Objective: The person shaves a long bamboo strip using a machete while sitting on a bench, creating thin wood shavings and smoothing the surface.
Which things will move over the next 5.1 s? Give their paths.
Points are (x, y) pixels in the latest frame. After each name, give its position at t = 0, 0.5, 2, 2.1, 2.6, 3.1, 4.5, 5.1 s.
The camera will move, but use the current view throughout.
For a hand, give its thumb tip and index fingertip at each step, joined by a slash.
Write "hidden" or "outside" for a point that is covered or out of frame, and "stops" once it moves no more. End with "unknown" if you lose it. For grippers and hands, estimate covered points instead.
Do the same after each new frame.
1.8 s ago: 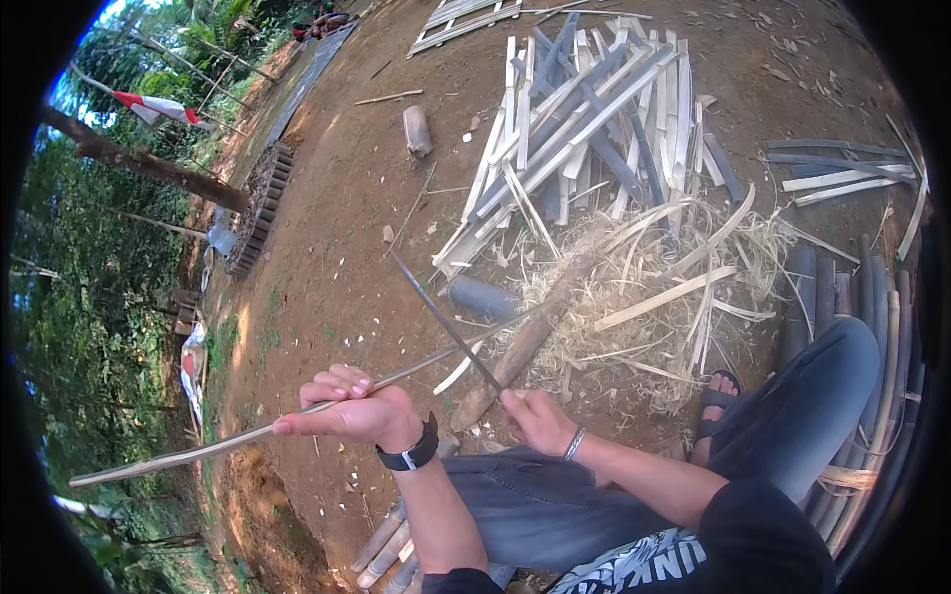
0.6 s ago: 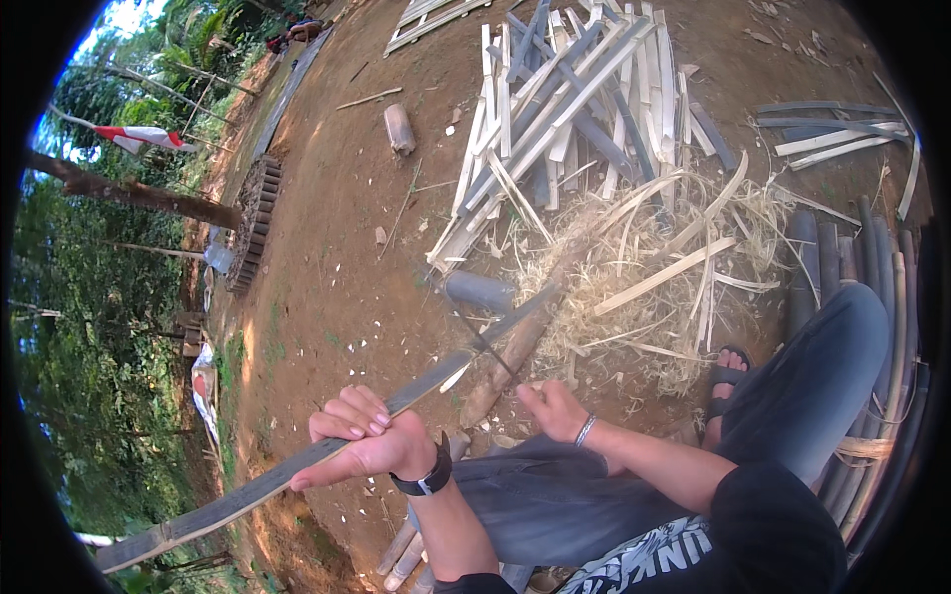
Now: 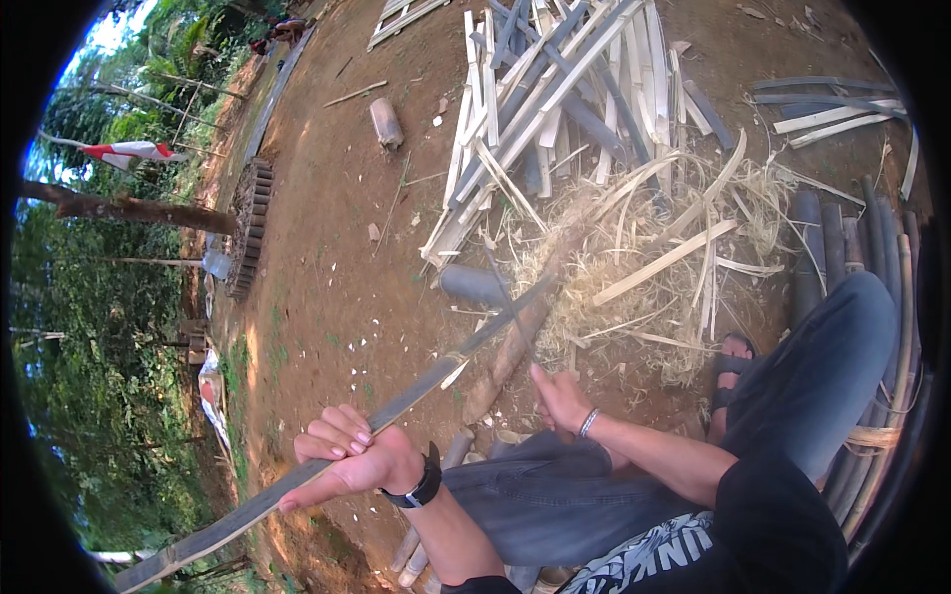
long bamboo strip: (379, 420) (367, 415) (365, 409) (366, 409) (369, 405) (364, 405) (363, 402) (357, 395)
machete: (513, 316) (467, 356) (493, 335) (484, 324) (456, 343) (491, 327) (500, 326) (505, 312)
left hand: (285, 512)/(339, 461) (269, 496)/(323, 452) (260, 491)/(314, 453) (258, 489)/(314, 451) (258, 489)/(312, 446) (254, 483)/(307, 442) (250, 483)/(302, 442) (242, 471)/(290, 433)
right hand: (536, 366)/(546, 410) (512, 408)/(533, 448) (523, 378)/(555, 408) (515, 378)/(541, 413) (512, 387)/(542, 415) (524, 371)/(558, 396) (529, 367)/(550, 395) (528, 351)/(555, 379)

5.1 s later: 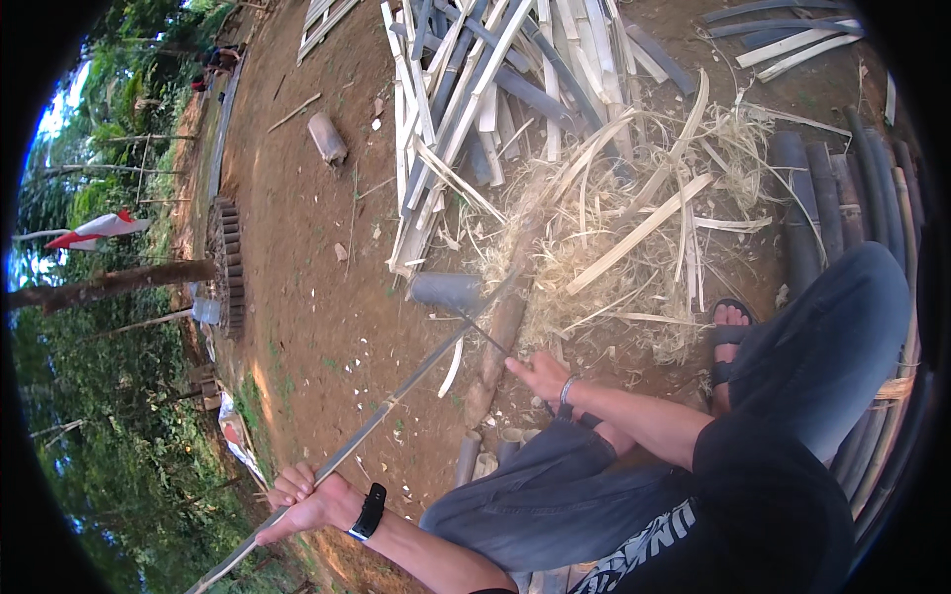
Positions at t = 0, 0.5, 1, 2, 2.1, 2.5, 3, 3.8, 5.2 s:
machete: (474, 325) (501, 299) (506, 298) (417, 380) (484, 326) (443, 357) (456, 352) (494, 326) (408, 380)
right hand: (505, 362)/(541, 381) (525, 336)/(545, 372) (528, 331)/(544, 368) (475, 405)/(513, 419) (515, 357)/(538, 387) (490, 390)/(524, 406) (497, 387)/(536, 403) (521, 359)/(542, 397) (471, 410)/(508, 430)

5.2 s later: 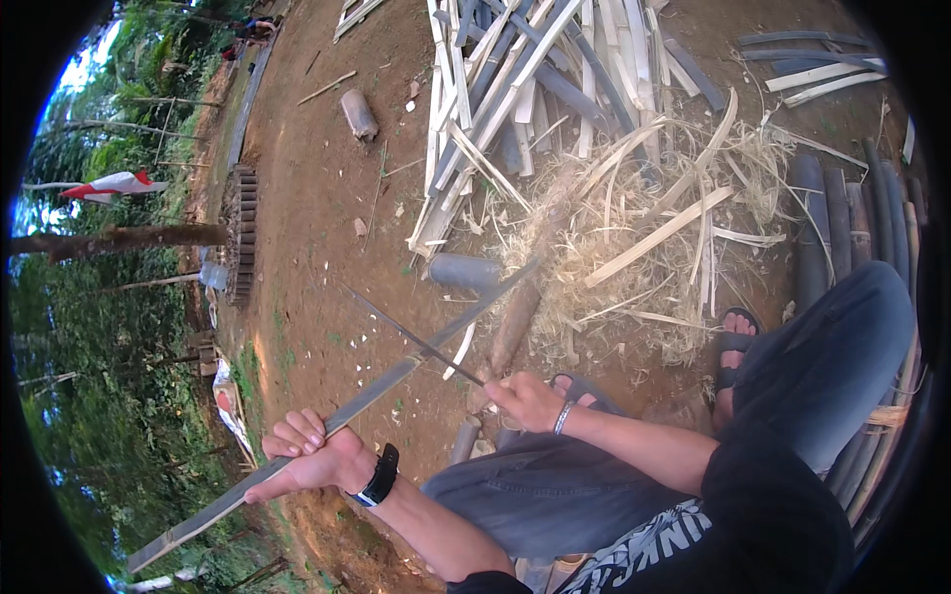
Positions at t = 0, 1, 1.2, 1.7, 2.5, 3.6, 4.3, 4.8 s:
long bamboo strip: (339, 419) (335, 404) (334, 410) (328, 399) (321, 398) (318, 406) (329, 397) (333, 403)
machete: (426, 347) (540, 279) (470, 325) (548, 284) (501, 312) (495, 303) (422, 334) (462, 322)
left hand: (252, 503)/(296, 458) (238, 479)/(279, 441) (236, 485)/(278, 447) (231, 470)/(271, 432) (227, 464)/(267, 428) (235, 465)/(275, 434) (233, 472)/(287, 444) (241, 477)/(296, 449)
right hand: (486, 383)/(518, 409) (543, 319)/(552, 357) (506, 365)/(534, 391) (552, 310)/(566, 346) (517, 347)/(535, 384) (521, 342)/(545, 373) (485, 383)/(517, 409) (499, 362)/(523, 387)

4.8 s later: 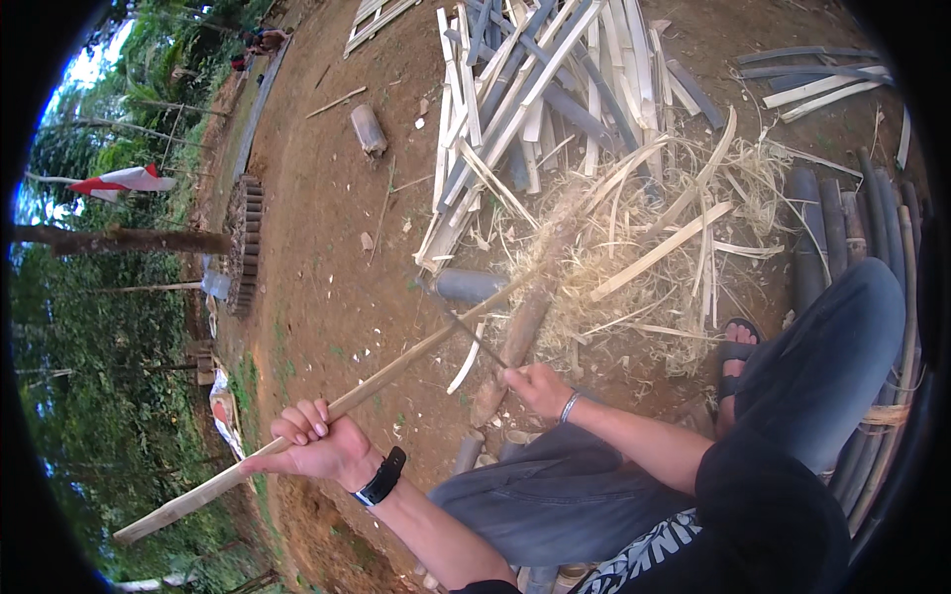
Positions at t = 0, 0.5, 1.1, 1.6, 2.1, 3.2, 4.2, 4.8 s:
long bamboo strip: (343, 404) (345, 403) (345, 397) (354, 386) (338, 418) (392, 370) (330, 490) (317, 519)
machete: (470, 333) (534, 297) (511, 310) (541, 289) (467, 330) (519, 308) (474, 380) (585, 310)
left hand: (244, 474)/(303, 449) (239, 471)/(295, 444) (235, 463)/(293, 442) (242, 447)/(301, 424) (233, 479)/(286, 457) (282, 424)/(343, 402) (251, 550)/(293, 526) (271, 588)/(294, 562)
right hand: (506, 372)/(529, 397) (540, 338)/(552, 374) (530, 339)/(551, 370) (549, 318)/(560, 356) (508, 373)/(540, 406) (555, 348)/(572, 390) (514, 410)/(550, 424) (602, 343)/(629, 352)

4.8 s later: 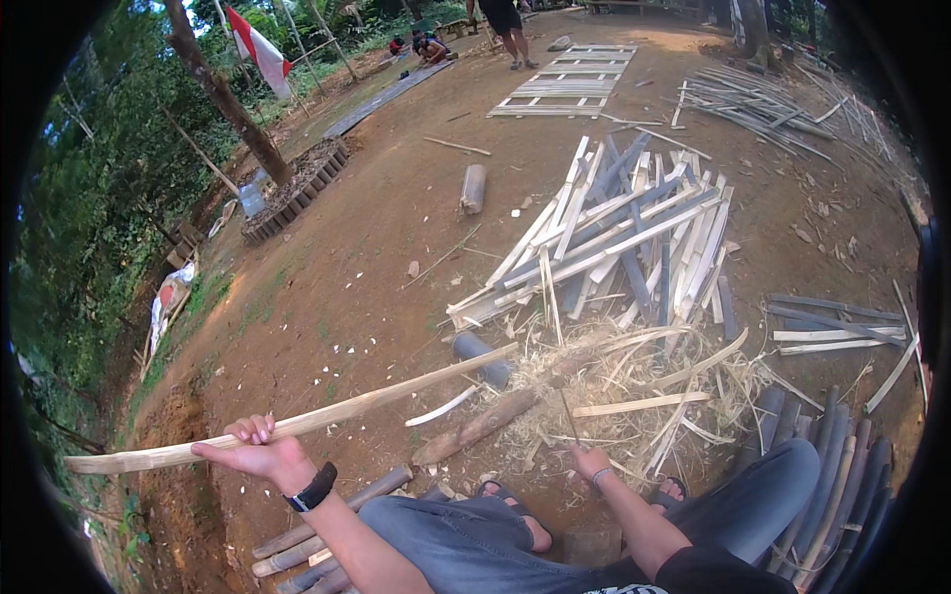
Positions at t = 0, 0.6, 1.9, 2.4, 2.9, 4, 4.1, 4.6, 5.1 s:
long bamboo strip: (297, 425) (290, 429) (326, 414) (303, 417) (303, 389) (330, 296) (339, 291) (346, 288) (376, 323)
machete: (569, 416) (601, 409) (564, 407) (623, 339) (544, 359) (578, 241) (575, 239) (584, 239) (581, 249)
left hand: (191, 451)/(240, 446) (199, 446)/(250, 438) (213, 415)/(265, 418) (202, 414)/(254, 423) (236, 380)/(284, 382) (318, 296)/(354, 283) (328, 288)/(358, 278) (339, 285)/(365, 270) (343, 285)/(365, 281)
right hand: (569, 446)/(582, 466) (650, 420)/(672, 403) (613, 406)/(628, 387) (649, 351)/(662, 335) (596, 378)/(619, 360) (618, 312)/(632, 303) (617, 311)/(632, 299) (622, 306)/(638, 298) (614, 314)/(628, 331)

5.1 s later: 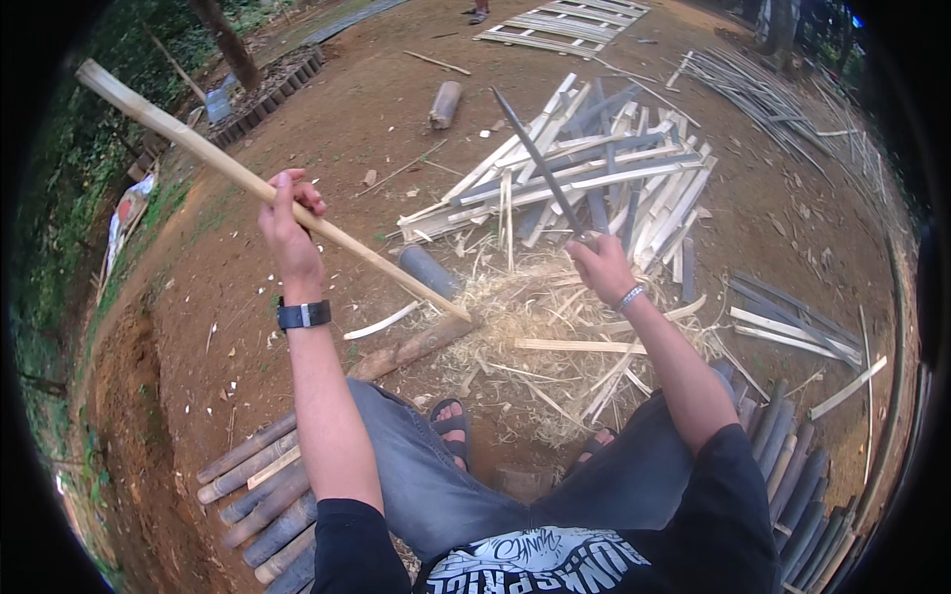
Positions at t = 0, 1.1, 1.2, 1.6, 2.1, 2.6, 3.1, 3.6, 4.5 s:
long bamboo strip: (309, 220) (281, 243) (286, 242) (303, 263) (304, 277) (316, 271) (321, 273) (316, 268) (273, 253)
machete: (545, 171) (435, 310) (446, 316) (407, 307) (422, 305) (419, 302) (430, 315) (424, 311) (443, 320)
left hand: (279, 175)/(304, 174) (221, 245)/(283, 247) (225, 242)/(287, 245) (212, 261)/(268, 261) (208, 278)/(268, 276) (215, 275)/(277, 274) (217, 271)/(281, 269) (208, 258)/(270, 262) (232, 260)/(291, 264)
right hand: (570, 245)/(583, 265) (448, 353)/(436, 384) (457, 353)/(444, 386) (427, 363)/(425, 400) (437, 355)/(425, 393) (432, 356)/(415, 393) (440, 362)/(433, 393) (425, 361)/(418, 399) (446, 359)/(436, 390)

